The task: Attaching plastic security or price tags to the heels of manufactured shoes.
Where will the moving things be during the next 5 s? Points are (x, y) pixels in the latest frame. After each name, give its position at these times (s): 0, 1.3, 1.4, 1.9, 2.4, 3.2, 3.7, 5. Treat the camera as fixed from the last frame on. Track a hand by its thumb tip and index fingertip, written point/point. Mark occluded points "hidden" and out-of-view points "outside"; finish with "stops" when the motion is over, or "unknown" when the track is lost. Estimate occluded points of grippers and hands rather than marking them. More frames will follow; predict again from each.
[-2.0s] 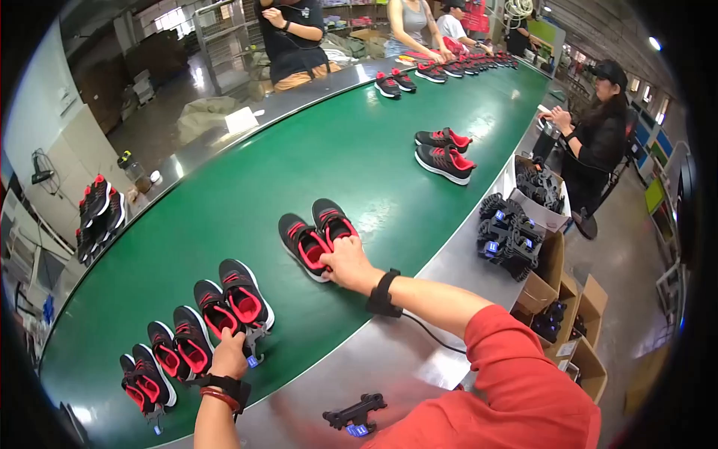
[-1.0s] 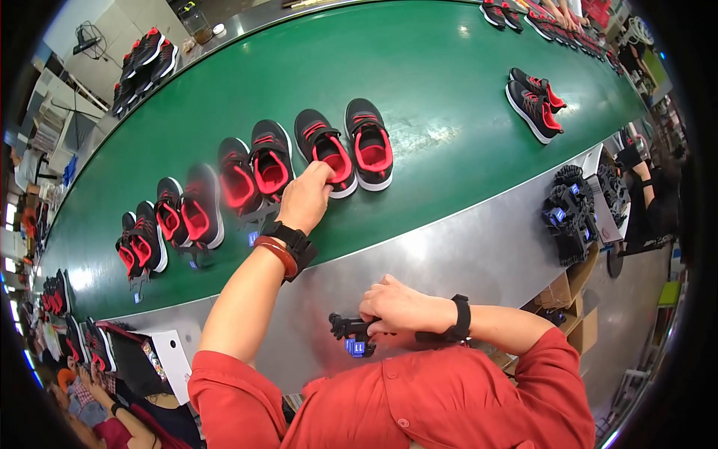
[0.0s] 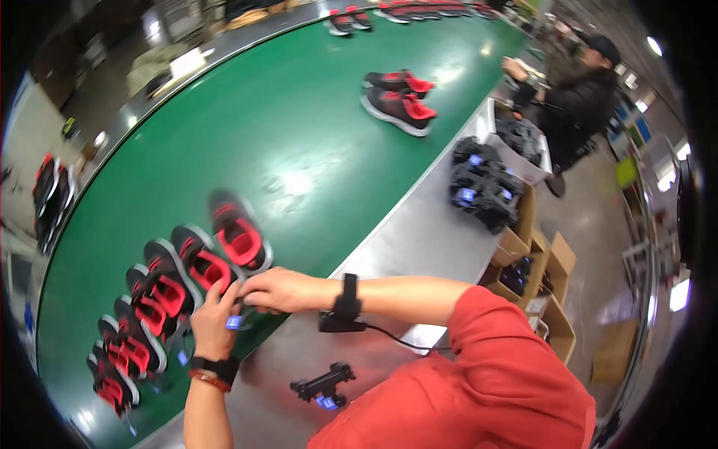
black and red sneaker: (204, 260) (189, 262) (188, 269) (184, 269) (180, 275) (170, 296) stops
black and red sneaker: (239, 231) (217, 241) (217, 248) (216, 252) (212, 258) (195, 275) stops
black and red sneaker: (398, 111) (398, 111) (398, 111) (386, 119) (364, 131) (235, 248) (238, 243) (236, 249)
black and red sneaker: (398, 83) (398, 83) (398, 83) (392, 88) (388, 111) (263, 216) stops
black plastic hanger tag with blue label: (241, 308) (235, 303) (226, 309) (222, 310) (220, 315) (201, 335) stops
black plastic hanger tag with blue label: (322, 383) (322, 383) (322, 383) (322, 383) (322, 383) (322, 383) (328, 373) (272, 275)
left hand: (234, 305)/(237, 280) (222, 307)/(226, 297) (214, 316)/(216, 304) (210, 321)/(214, 311) (209, 325)/(213, 314) (199, 325)/(201, 306) (256, 280)/(256, 271) (256, 299)/(265, 274)
right hand: (248, 299)/(245, 300) (254, 271)/(234, 261) (264, 246)/(242, 235) (409, 110)/(410, 93) (382, 133)/(385, 124) (317, 327)/(312, 321) (347, 371)/(339, 358) (287, 256)/(287, 242)

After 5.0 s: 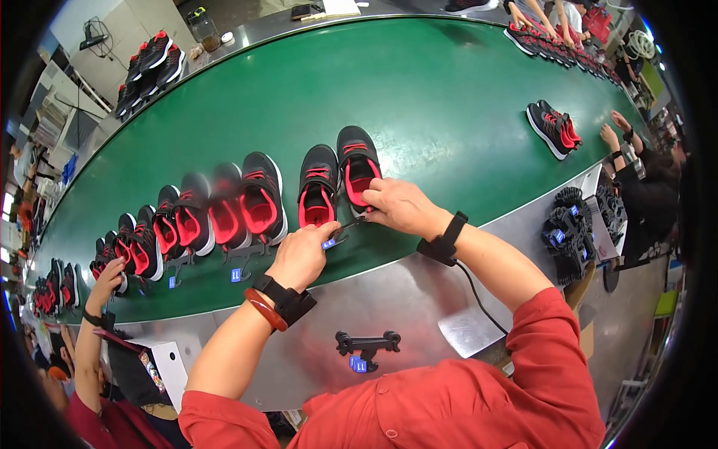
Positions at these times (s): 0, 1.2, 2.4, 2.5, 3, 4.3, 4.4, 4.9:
black and red sneaker: (319, 189) (292, 188) hidden hidden hidden (200, 228) stops
black and red sneaker: (359, 168) (313, 176) (260, 194) stops
black plastic hanger tag with blue label: (342, 230) (307, 243) hidden hidden hidden (216, 301) stops
black plastic hanger tag with blue label: (368, 343) (368, 343) (368, 343) (368, 343) (368, 343) (340, 352) (332, 354) (345, 348)
left hand: (313, 247)/(335, 226) (279, 239)/(295, 218) (261, 278)/(251, 256) (264, 276)/(259, 259) (279, 286)/(272, 267) (287, 303)/(293, 294) (285, 306)/(291, 299) (350, 257)/(356, 240)
right hand: (366, 218)/(372, 204) (378, 266)/(380, 253) (373, 242)/(367, 242) (372, 239)/(364, 238) (377, 249)/(370, 246) (380, 354)/(369, 336) (360, 365)/(348, 350) (362, 350)/(361, 340)

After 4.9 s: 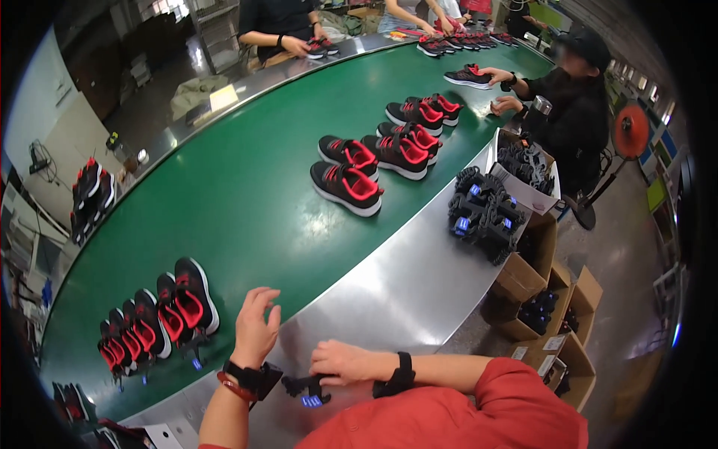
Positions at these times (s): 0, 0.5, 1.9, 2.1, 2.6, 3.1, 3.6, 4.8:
black and red sneaker: (346, 187) (336, 193) (237, 262) (232, 262) (229, 262) (223, 273) (194, 285) (190, 295)
black and red sneaker: (348, 156) (348, 156) (348, 156) (317, 172) (303, 223) (283, 230) (227, 268) (220, 281)
black and red sneaker: (415, 116) (415, 116) (415, 116) (415, 116) (415, 116) (415, 116) (415, 116) (377, 153)
black and red sneaker: (435, 108) (435, 108) (435, 108) (435, 108) (435, 108) (435, 108) (435, 108) (399, 143)
black plastic hanger tag with blue label: (307, 385) hidden (284, 307) (278, 291) (277, 277) (265, 289) (215, 326) (213, 338)
left hand: (277, 310)/(277, 295) (361, 227)/(359, 201) (265, 305)/(267, 286) (255, 302)/(261, 283) (257, 292)/(264, 284) (246, 301)/(254, 291) (205, 331)/(208, 322) (204, 343)/(208, 335)
right hand: (324, 383)/(317, 374) (319, 379)/(317, 372) (283, 285)/(277, 279) (327, 189)/(319, 175) (306, 265)/(298, 251) (282, 276)/(275, 266) (288, 252)/(273, 227) (398, 154)/(398, 151)

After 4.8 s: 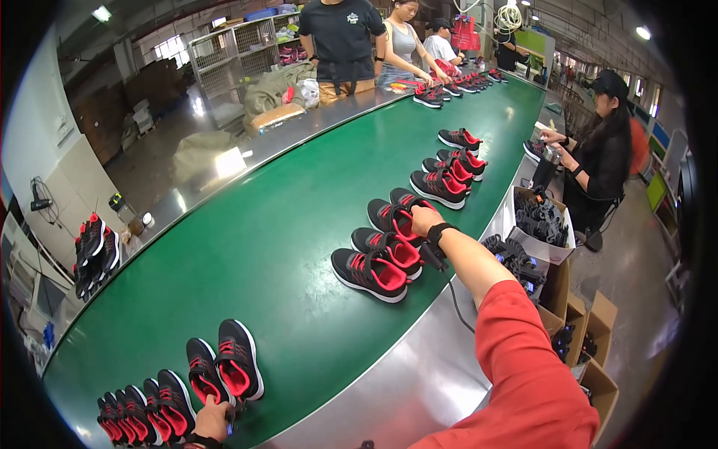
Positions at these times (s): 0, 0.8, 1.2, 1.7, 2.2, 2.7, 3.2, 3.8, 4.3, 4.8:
black and red sneaker: (208, 374) (199, 392) (199, 392) (192, 394) (189, 396) (184, 396) (182, 409) (181, 444) stops
black and red sneaker: (239, 359) (232, 365) (231, 367) (223, 369) (220, 373) (216, 376) (211, 387) (211, 421) stops
black and red sneaker: (369, 275) (369, 275) (369, 275) (369, 275) (369, 275) (369, 275) (369, 275) (369, 275) (275, 385) (262, 381)
black and red sneaker: (387, 251) (387, 251) (387, 251) (387, 251) (387, 251) (387, 251) (387, 251) (387, 251) (387, 251) (296, 368)
black and red sneaker: (394, 222) (344, 289) (340, 293) (333, 296) (328, 301) (321, 306) (316, 311) (308, 317) (300, 320) (293, 322)
black and red sneaker: (415, 209) (372, 271) (370, 275) (363, 279) (358, 285) (352, 289) (346, 296) (340, 304) (335, 307) (330, 309)
black plastic hanger tag with blue label: (234, 413) (228, 408) (222, 410) (217, 410) (211, 414) (208, 416) (202, 425) (199, 442) stops
left hand: (225, 418)/(230, 411) (219, 412)/(224, 403) (215, 413)/(220, 405) (210, 416)/(214, 406) (205, 418)/(210, 408) (203, 419)/(207, 410) (193, 424)/(198, 409) (292, 399)/(268, 373) (287, 389)/(258, 355) (294, 381)/(268, 367)
right hand: (416, 222)/(415, 218) (365, 284)/(369, 274) (357, 285)/(362, 272) (351, 289)/(358, 276) (345, 293)/(351, 281) (338, 298)/(343, 285) (330, 302)/(336, 292) (318, 311)/(324, 298) (310, 314)/(315, 303) (301, 318)/(306, 307)

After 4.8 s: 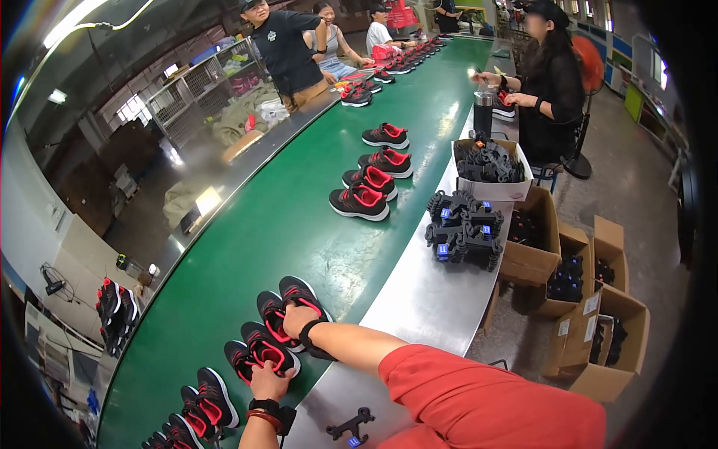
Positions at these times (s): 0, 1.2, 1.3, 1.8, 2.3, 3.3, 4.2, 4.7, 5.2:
black and red sneaker: (247, 364) (237, 350) (231, 350) (228, 361) (234, 360) (237, 370) (220, 424) (198, 429) (194, 421)
black and red sneaker: (271, 349) (271, 336) (266, 336) (264, 343) (266, 346) (257, 350) (245, 370) stops
black and red sneaker: (277, 319) (307, 290) (303, 288) (301, 294) (298, 299) (281, 309) (252, 353) stops
black and red sneaker: (304, 301) (324, 267) (320, 266) (316, 271) (316, 278) (311, 294) (257, 354) stops
black plastic hanger tag with blue label: (350, 424) (350, 424) (350, 424) (350, 424) (350, 424) (350, 424) outside (322, 441) (263, 434)
left hand: (295, 372)/(272, 365) (303, 357)/(282, 352) (302, 357)/(282, 353) (301, 360)/(280, 357) (294, 367)/(273, 361) (277, 368)/(258, 362) (242, 411)/(237, 403) (256, 423)/(251, 420) (252, 421)/(248, 418)
right hand: (289, 316)/(293, 307) (322, 283)/(324, 276) (321, 282)/(325, 275) (320, 288)/(324, 278) (310, 297)/(317, 285) (301, 340)/(300, 332) outside/(322, 446) (335, 436)/(334, 427) (275, 428)/(290, 429)

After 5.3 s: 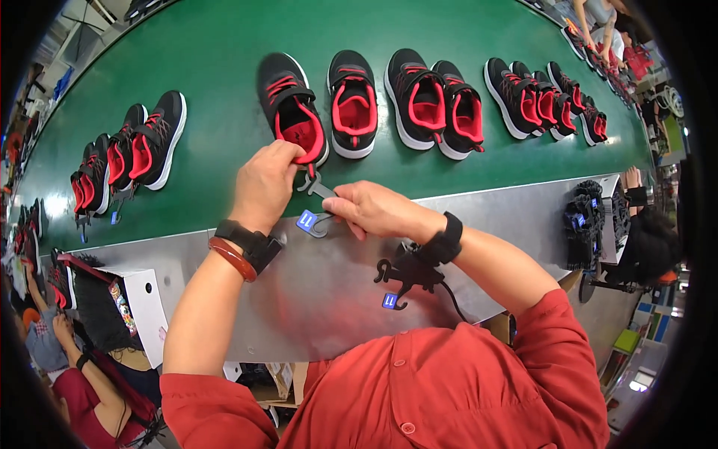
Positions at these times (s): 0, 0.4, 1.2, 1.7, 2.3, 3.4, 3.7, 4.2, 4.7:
black and red sneaker: (292, 109) (297, 110) (284, 100) (319, 98) stops
black and red sneaker: (352, 103) (350, 101) (336, 89) (409, 89) stops
black and red sneaker: (414, 99) (414, 99) (414, 99) (414, 99) (378, 98) (361, 100) (371, 108) (361, 116) (365, 102)
black and red sneaker: (458, 109) (458, 109) (458, 109) (458, 109) (458, 109) (458, 109) (458, 109) (431, 107) (415, 87)
black plastic hanger tag with blue label: (326, 195) (324, 162) (318, 161) (360, 161) stops
black plastic hanger tag with blue label: (404, 275) (404, 275) (404, 275) (397, 276) (400, 279) (386, 203) (370, 176) (371, 165) (363, 160)
left hand: (298, 168)/(302, 153) (297, 175)/(323, 141) (284, 173)/(305, 155) (372, 161)/(394, 133) (368, 166)/(381, 156) (352, 166)/(361, 151) (361, 176)/(387, 146) (346, 174)/(362, 161) (354, 165)/(374, 148)
right hand: (326, 199)/(344, 217) (361, 132)/(358, 123) (350, 148)/(341, 124) (421, 284)/(421, 267) (432, 273)/(433, 266) (416, 221)/(395, 194) (431, 164)/(415, 157) (411, 168)/(422, 153) (401, 143)/(402, 129)

